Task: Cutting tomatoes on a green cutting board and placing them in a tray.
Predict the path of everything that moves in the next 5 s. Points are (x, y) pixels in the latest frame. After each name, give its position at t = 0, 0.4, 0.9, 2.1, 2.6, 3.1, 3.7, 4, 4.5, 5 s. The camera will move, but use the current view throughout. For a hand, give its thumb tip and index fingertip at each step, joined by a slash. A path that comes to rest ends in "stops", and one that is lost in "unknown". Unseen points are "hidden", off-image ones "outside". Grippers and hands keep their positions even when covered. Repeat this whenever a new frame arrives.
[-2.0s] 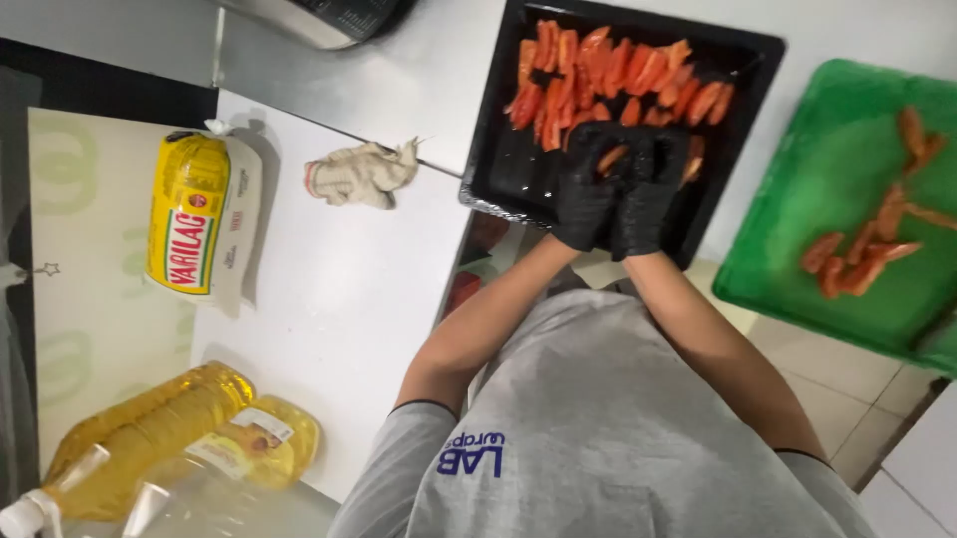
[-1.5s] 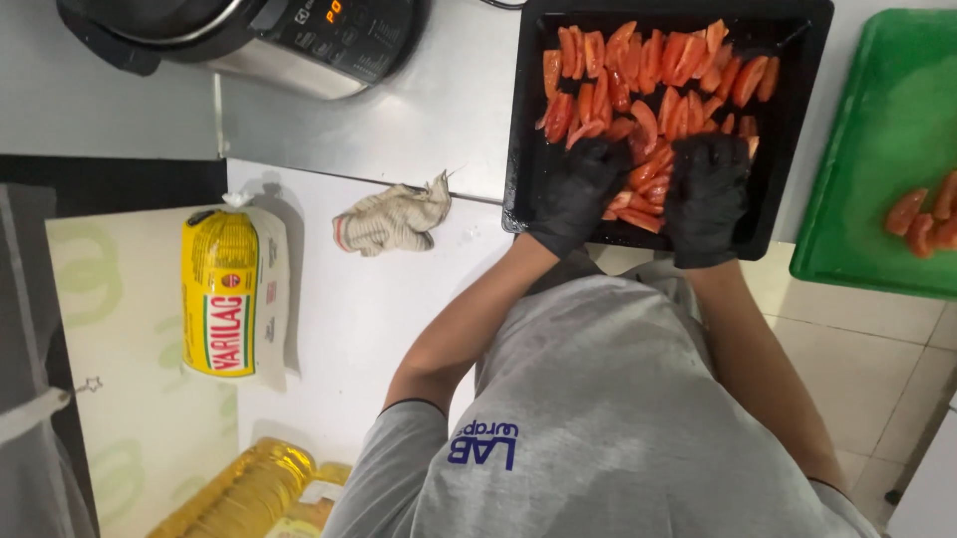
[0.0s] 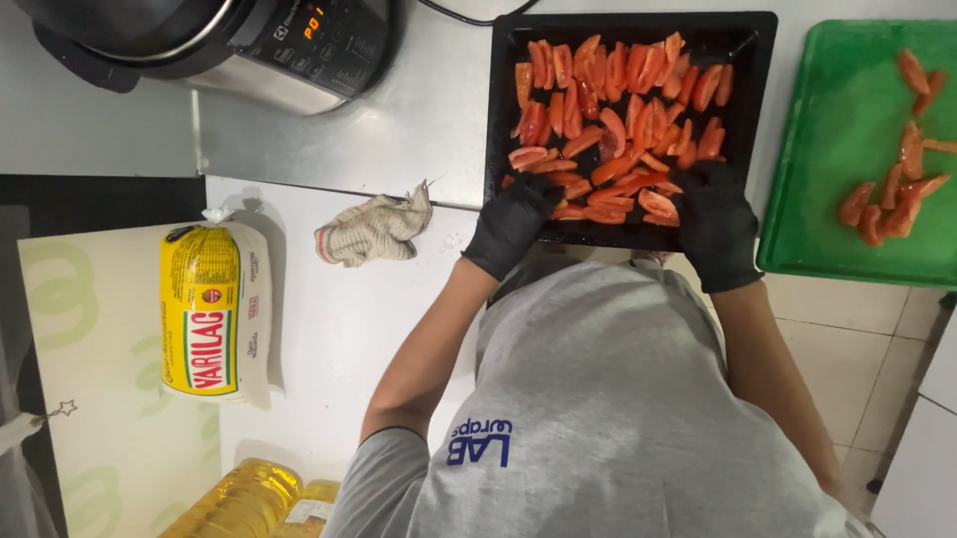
handful of tomato strips: (891, 199) (891, 199) (891, 199) outside outside (670, 131) hidden hidden hidden hidden
small bunch of tomato strips: (921, 81) (921, 81) (921, 81) hidden (914, 88) (593, 132) hidden hidden hidden hidden
left hand: (554, 204)/(562, 190) (557, 195)/(573, 177) (809, 139)/(862, 102) (933, 108)/(941, 104) (874, 101)/(902, 69) (587, 141)/(582, 147) (600, 144)/(604, 127) (598, 161)/(609, 134) (563, 132)/(560, 129) (607, 176)/(606, 157)
right hand: (667, 200)/(673, 173) (678, 217)/(661, 194) (827, 206)/outside (938, 149)/outside outside (650, 137)/(652, 106) (695, 111)/(692, 72) (686, 141)/(693, 104) (681, 176)/(673, 146) (726, 217)/(727, 177)

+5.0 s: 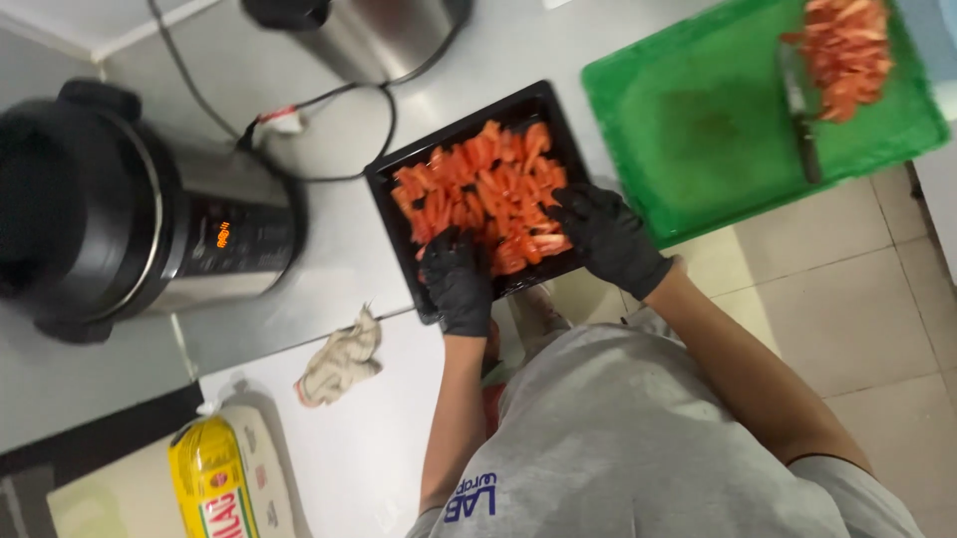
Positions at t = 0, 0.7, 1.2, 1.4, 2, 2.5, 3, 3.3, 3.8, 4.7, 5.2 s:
kitchen knife: (800, 115) (800, 115) (800, 115) (800, 115) (800, 115) (800, 115) (775, 120) (775, 125) (777, 147) (804, 121) (822, 122)
red plum tomato: hidden hidden hidden hidden outside (928, 2) (707, 148) (733, 150) (749, 156) (769, 132) (772, 133)
left hand: (474, 248)/(465, 236) outside outside outside outside (898, 24)/outside (719, 157)/(696, 133) (737, 164)/(725, 140) (747, 176)/(746, 148) (772, 156)/(765, 122) (772, 158)/(772, 120)
right hand: (576, 236)/(556, 208) outside outside outside outside outside (789, 153)/(779, 140) (791, 155)/(795, 135) (828, 185)/(802, 149) (847, 165)/(822, 134) (869, 167)/(838, 136)

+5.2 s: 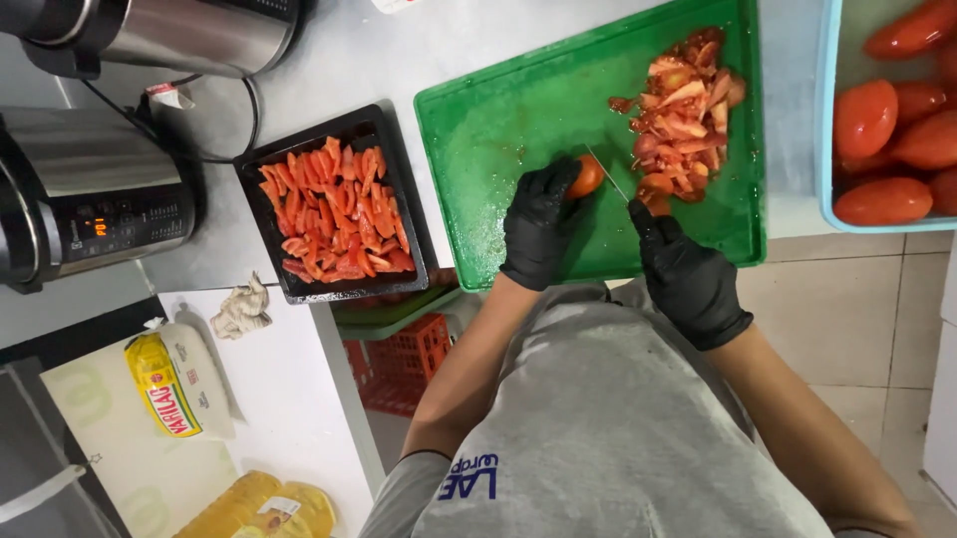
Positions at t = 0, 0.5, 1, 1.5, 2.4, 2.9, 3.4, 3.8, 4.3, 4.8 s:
kitchen knife: (616, 184) (614, 186) (630, 177) (556, 206) (546, 201) (564, 213) (564, 203) (574, 208) (589, 202) (557, 214)
red plum tomato: (585, 176) (588, 171) (562, 190) (532, 217) (532, 212) (535, 215) (533, 212) (536, 215) (535, 218) (530, 207)
left hand: (587, 203)/(579, 164) (583, 198)/(577, 163) (576, 208)/(552, 166) (536, 234)/(511, 206) (542, 233)/(510, 200) (541, 234)/(515, 201) (539, 231)/(514, 201) (540, 231)/(518, 201) (547, 235)/(514, 202) (526, 229)/(513, 199)
right hand: (665, 243)/(634, 203) (629, 226)/(617, 191) (653, 243)/(632, 199) (594, 289)/(561, 244) (580, 271)/(554, 237) (592, 287)/(557, 242) (593, 274)/(557, 228) (602, 273)/(567, 228) (617, 269)/(592, 229) (608, 280)/(576, 238)

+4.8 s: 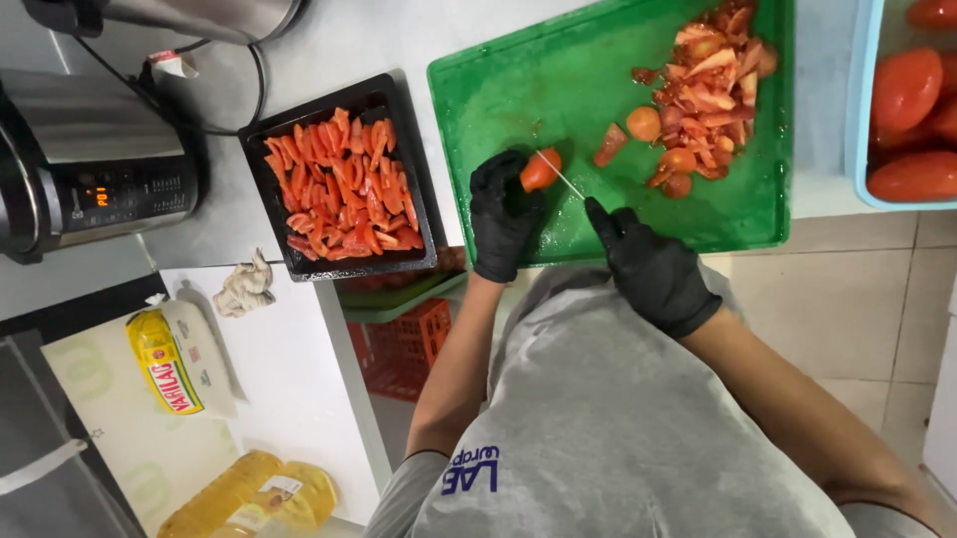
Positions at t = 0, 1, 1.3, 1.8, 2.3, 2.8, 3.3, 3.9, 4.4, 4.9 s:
kitchen knife: (567, 181) (558, 161) (586, 193) (578, 179) (565, 193) (551, 178) (602, 215) (585, 168) (578, 156) (589, 180)
tomato wedge: hidden hidden hidden hidden hidden hidden (557, 150) (562, 145) (569, 136) (573, 129)
left hand: (535, 193)/(522, 160) (552, 198)/(542, 174) (554, 201)/(536, 175) (539, 202)/(538, 179) (544, 200)/(540, 177) (549, 201)/(539, 180) (537, 202)/(518, 180) (561, 185)/(579, 156) (570, 170)/(584, 147) (562, 172)/(573, 153)
right hand: (623, 246)/(590, 199) (608, 219)/(576, 175) (627, 259)/(605, 204) (633, 239)/(600, 192) (622, 240)/(589, 211) (600, 222)/(570, 194) (655, 248)/(632, 233) (637, 201)/(607, 180) (641, 188)/(596, 165) (621, 206)/(628, 198)

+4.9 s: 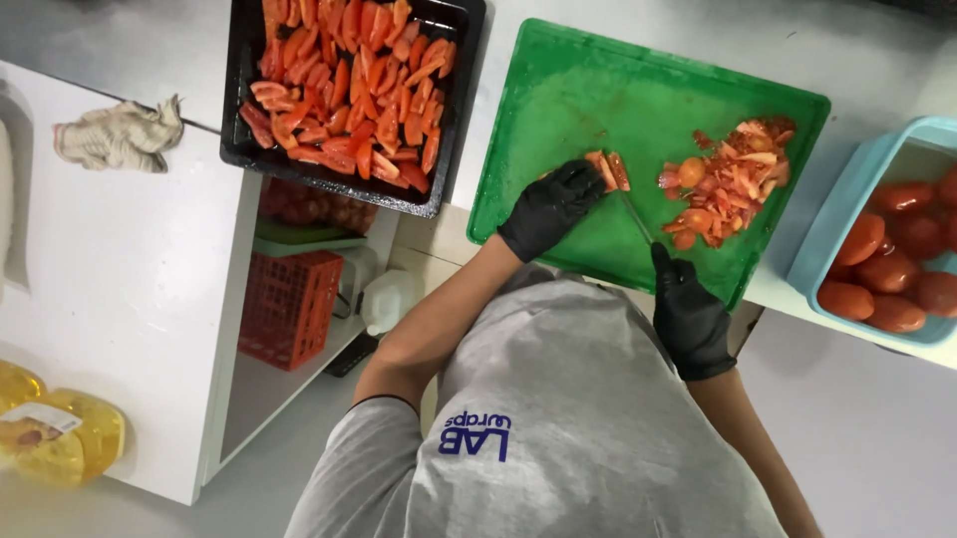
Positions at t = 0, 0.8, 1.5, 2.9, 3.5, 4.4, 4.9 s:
kitchen knife: (639, 221) (621, 221) (661, 227) (767, 222) (772, 240) stops
tomato wedge: (618, 170) (618, 170) (633, 158) (713, 161) (725, 163) (730, 168) (743, 163)
tomato wedge: hidden (587, 171) (607, 197) stops
left hand: (588, 200)/(606, 190) (583, 200)/(593, 184) (631, 153)/(635, 151) (712, 175)/(703, 160) (720, 164)/(719, 142) (724, 161)/(736, 158) (756, 151)/(758, 143)
right hand: (657, 255)/(664, 251) (656, 273)/(645, 246) (679, 281)/(676, 253) (788, 302)/(783, 258) (793, 308)/(787, 279) (808, 317)/(792, 279) (800, 317)/(785, 277)

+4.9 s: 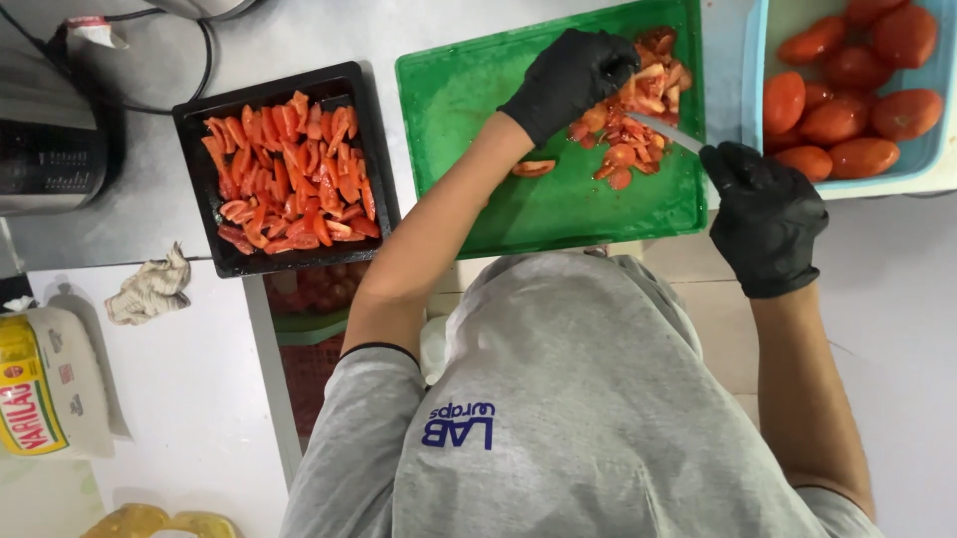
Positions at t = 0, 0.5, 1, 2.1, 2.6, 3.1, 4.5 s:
kitchen knife: (674, 134) (671, 125) (673, 127) (647, 158) (612, 169) (618, 181) (656, 101)
red plum tomato: (500, 186) (500, 186) (500, 186) (500, 186) (500, 186) (501, 197) (474, 198)
tomato wedge: (534, 167) (534, 167) (534, 167) (534, 167) (534, 167) (534, 167) (618, 146)
left hand: (632, 67)/(632, 59) (626, 72)/(624, 68) (631, 67)/(631, 58) (294, 130)/(295, 126) (332, 163)/(341, 143) (494, 203)/(473, 171) (608, 161)/(602, 148)
right hand: (744, 188)/(705, 159) (734, 187)/(706, 153) (732, 184)/(706, 156) (703, 215)/(681, 195) (655, 222)/(639, 207) (662, 244)/(650, 228) (634, 154)/(636, 149)

